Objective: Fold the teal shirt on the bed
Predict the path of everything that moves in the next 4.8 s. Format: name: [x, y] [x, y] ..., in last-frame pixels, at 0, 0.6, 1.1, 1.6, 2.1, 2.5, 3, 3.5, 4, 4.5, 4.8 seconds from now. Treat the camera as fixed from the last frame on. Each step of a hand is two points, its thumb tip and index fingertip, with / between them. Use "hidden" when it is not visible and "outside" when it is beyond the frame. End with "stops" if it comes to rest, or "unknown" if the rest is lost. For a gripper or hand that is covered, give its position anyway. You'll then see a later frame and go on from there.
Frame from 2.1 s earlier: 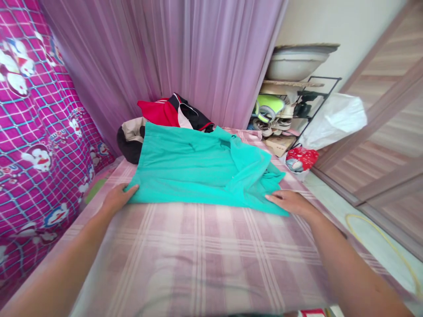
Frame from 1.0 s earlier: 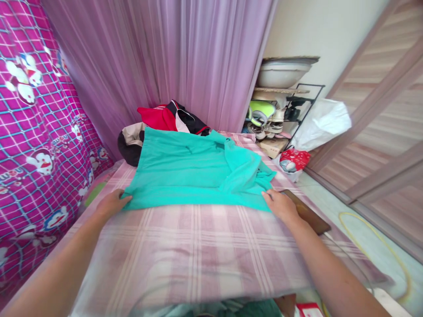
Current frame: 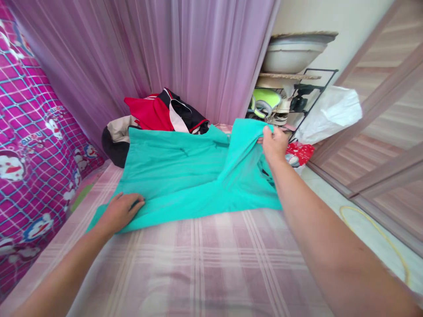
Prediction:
left hand: [144, 202]/[143, 204] [143, 190]/[141, 191] [149, 197]/[147, 198] [154, 203]/[157, 192] [179, 207]/[181, 194] [181, 197]/[180, 193] [211, 155]/[204, 155] [199, 172]/[196, 162] [185, 156]/[182, 160] [191, 138]/[189, 138] [174, 145]/[167, 140]
right hand: [256, 133]/[253, 135] [261, 184]/[264, 181] [275, 197]/[273, 188] [234, 197]/[232, 187] [228, 199]/[226, 189] [257, 188]/[254, 183] [254, 192]/[251, 186] [253, 193]/[250, 187] [253, 195]/[250, 188] [254, 194]/[253, 183] [264, 188]/[263, 181]

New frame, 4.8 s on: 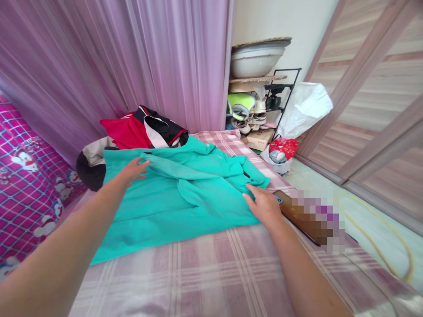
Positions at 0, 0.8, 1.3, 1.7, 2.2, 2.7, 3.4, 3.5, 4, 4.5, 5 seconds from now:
left hand: [151, 162]/[144, 158] [159, 153]/[157, 151] [196, 226]/[200, 210] [193, 227]/[198, 210] [143, 236]/[147, 218] [125, 235]/[128, 220] [102, 242]/[109, 229] [103, 242]/[111, 236] [102, 242]/[109, 237] [104, 242]/[109, 235] [130, 200]/[117, 180]
right hand: [245, 193]/[244, 185] [251, 193]/[247, 184] [246, 190]/[243, 183] [223, 207]/[224, 195] [218, 205]/[220, 193] [201, 208]/[205, 197] [224, 209]/[226, 198] [228, 209]/[230, 199] [228, 210]/[230, 199] [229, 210]/[230, 200] [231, 188]/[231, 181]

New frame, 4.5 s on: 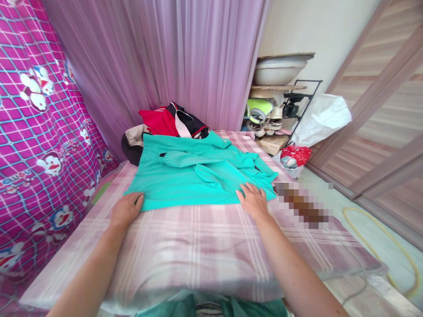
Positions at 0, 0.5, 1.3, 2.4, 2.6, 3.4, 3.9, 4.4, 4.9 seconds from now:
left hand: [143, 197]/[144, 196] [161, 172]/[154, 156] [204, 117]/[202, 106] [206, 149]/[202, 153] [205, 153]/[201, 154] [205, 153]/[206, 149] [209, 152]/[207, 144] [207, 169]/[208, 165] [217, 181]/[216, 172]
right hand: [239, 191]/[240, 186] [243, 176]/[243, 171] [244, 176]/[242, 174] [243, 177]/[241, 177] [243, 177]/[241, 176] [244, 176]/[243, 173] [247, 176]/[244, 172] [246, 177]/[243, 173] [246, 175]/[241, 169]

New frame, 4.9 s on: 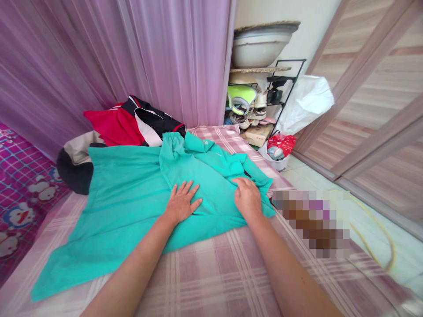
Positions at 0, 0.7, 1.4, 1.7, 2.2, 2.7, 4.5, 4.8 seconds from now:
teal long-sleeved shirt: [166, 193] [168, 194] [170, 198] [172, 198] [171, 195] [174, 194] stops
left hand: [201, 200]/[199, 186] [214, 192]/[211, 183] [195, 169]/[191, 160] [188, 154]/[191, 153] [160, 141]/[161, 139] [108, 185]/[120, 185] [111, 219]/[102, 211] [119, 222]/[109, 211]
right hand: [236, 188]/[229, 180] [222, 197]/[222, 185] [221, 198]/[221, 185] [221, 198]/[221, 185] [223, 195]/[225, 180] [238, 197]/[230, 192] [173, 209]/[173, 193] [178, 218]/[184, 200]

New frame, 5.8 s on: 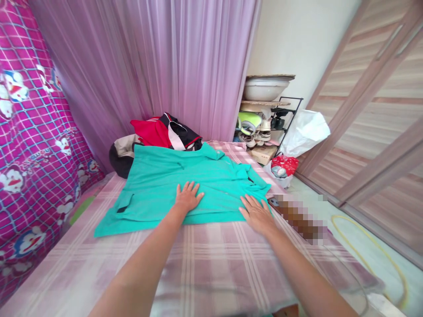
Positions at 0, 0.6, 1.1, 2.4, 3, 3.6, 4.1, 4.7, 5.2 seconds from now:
left hand: [203, 192]/[198, 184] [191, 191]/[186, 182] [184, 193]/[182, 186] [178, 200]/[176, 193] [178, 200]/[176, 192] [179, 201]/[177, 192] [180, 202]/[178, 193] [137, 213]/[134, 202] [137, 211]/[136, 200]
right hand: [241, 208]/[240, 198] [209, 200]/[210, 191] [237, 202]/[236, 194] [258, 184]/[261, 185] [262, 191]/[260, 182] [240, 200]/[239, 193] [221, 204]/[221, 194] [225, 206]/[226, 195] [232, 208]/[233, 199]

